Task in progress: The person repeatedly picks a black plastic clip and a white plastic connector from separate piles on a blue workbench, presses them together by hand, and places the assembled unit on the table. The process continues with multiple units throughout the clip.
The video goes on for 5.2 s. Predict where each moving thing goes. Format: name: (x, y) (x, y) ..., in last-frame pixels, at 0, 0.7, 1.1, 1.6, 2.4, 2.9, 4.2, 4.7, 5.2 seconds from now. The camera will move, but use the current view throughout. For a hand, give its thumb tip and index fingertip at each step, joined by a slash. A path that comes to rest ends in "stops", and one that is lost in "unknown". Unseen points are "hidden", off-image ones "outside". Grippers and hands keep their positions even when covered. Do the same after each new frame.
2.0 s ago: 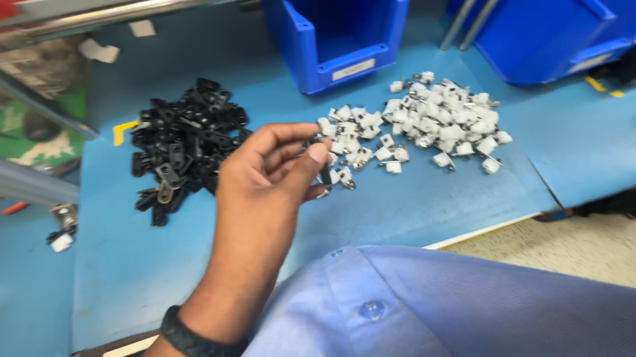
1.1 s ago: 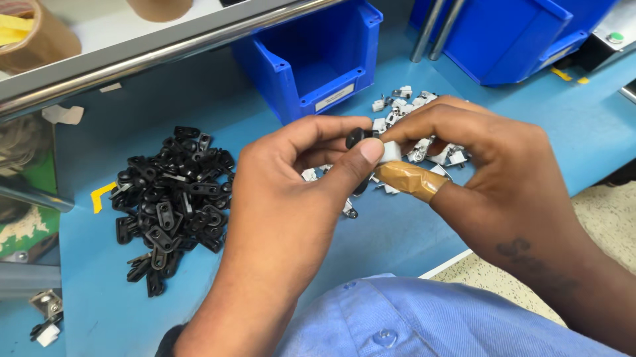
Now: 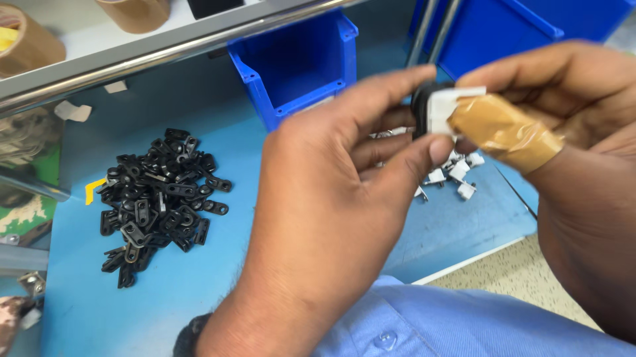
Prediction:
black plastic clip: (421, 111) (306, 168) (190, 196) (19, 219) (61, 236) (120, 237) (110, 316) outside outside
white plastic connector: (449, 109) (301, 158) (176, 179) outside (49, 299) (108, 273) (108, 311) outside outside
left hand: (448, 146)/(436, 72) (306, 189)/(288, 123) (152, 225)/(147, 162) outside (27, 258)/(49, 259) (120, 224)/(165, 225) (98, 322)/(104, 317) (67, 302)/(51, 298) (105, 243)/(92, 229)
right hand: (477, 112)/(477, 81) (334, 135)/(311, 141) (219, 164)/(202, 160) (54, 232)/(55, 208) (104, 224)/(139, 166) (156, 230)/(173, 228) (238, 281)/(242, 274) (226, 249)/(233, 234) (166, 182)/(178, 176)

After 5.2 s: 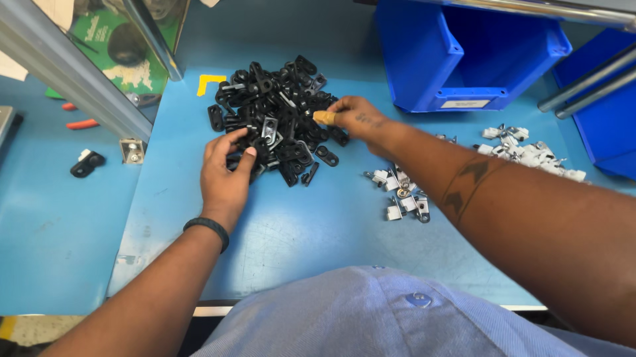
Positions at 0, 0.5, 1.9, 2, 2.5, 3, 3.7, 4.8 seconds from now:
black plastic clip: hidden hidden (276, 227) (286, 225) (244, 247) (264, 264) (318, 236) (396, 209)
white plastic connector: hidden hidden (394, 227) (377, 222) (290, 270) (299, 262) (360, 204) (415, 174)
bunch of black plastic clips: (278, 157) (296, 184) (328, 202) stops
left hand: (253, 153)/(245, 133) (283, 194)/(280, 167) (274, 236)/(269, 223) (283, 237)/(278, 220) (245, 245)/(242, 235) (262, 265)/(265, 257) (315, 231)/(319, 213) (412, 231)/(392, 161)
right hand: (322, 117)/(325, 115) (331, 193)/(331, 175) (394, 236)/(396, 225) (386, 228)/(373, 214) (342, 245)/(335, 231) (304, 272)/(291, 261) (367, 216)/(350, 193) (438, 185)/(411, 178)

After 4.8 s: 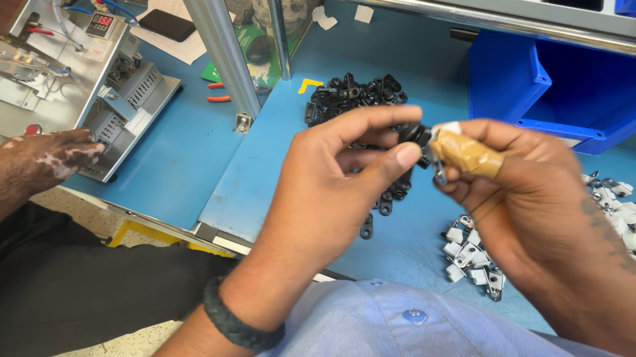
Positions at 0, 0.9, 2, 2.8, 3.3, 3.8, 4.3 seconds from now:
black plastic clip: (415, 139) (370, 140) (350, 124) (299, 141) (293, 88) (222, 38) (282, 61)
white plastic connector: (445, 136) (378, 136) (371, 115) (295, 132) (296, 144) (232, 76) (287, 72)
left hand: (421, 151)/(422, 107) (379, 172)/(372, 102) (381, 147)/(348, 111) (315, 138)/(274, 129) (273, 101)/(289, 96) (187, 23)/(217, 27) (263, 77)/(277, 75)
right hand: (462, 146)/(442, 141) (396, 134)/(387, 124) (409, 134)/(378, 122) (360, 154)/(318, 125) (313, 111)/(309, 92) (252, 59)/(250, 69) (295, 94)/(292, 46)

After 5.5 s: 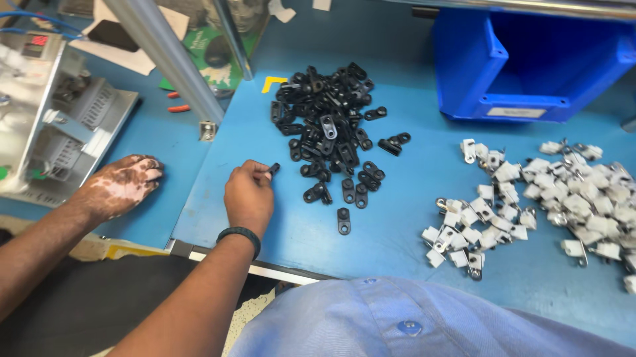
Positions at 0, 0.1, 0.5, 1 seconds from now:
black plastic clip: (273, 170) (261, 167) (316, 206) (270, 213)
white plastic connector: hidden hidden (353, 170) (285, 205)
left hand: (265, 178)/(265, 174) (255, 174)/(253, 170) (319, 212)/(319, 196) (274, 199)/(280, 188)
right hand: (604, 160)/(593, 152) (588, 157)/(581, 148) (353, 184)/(350, 166) (300, 217)/(283, 195)

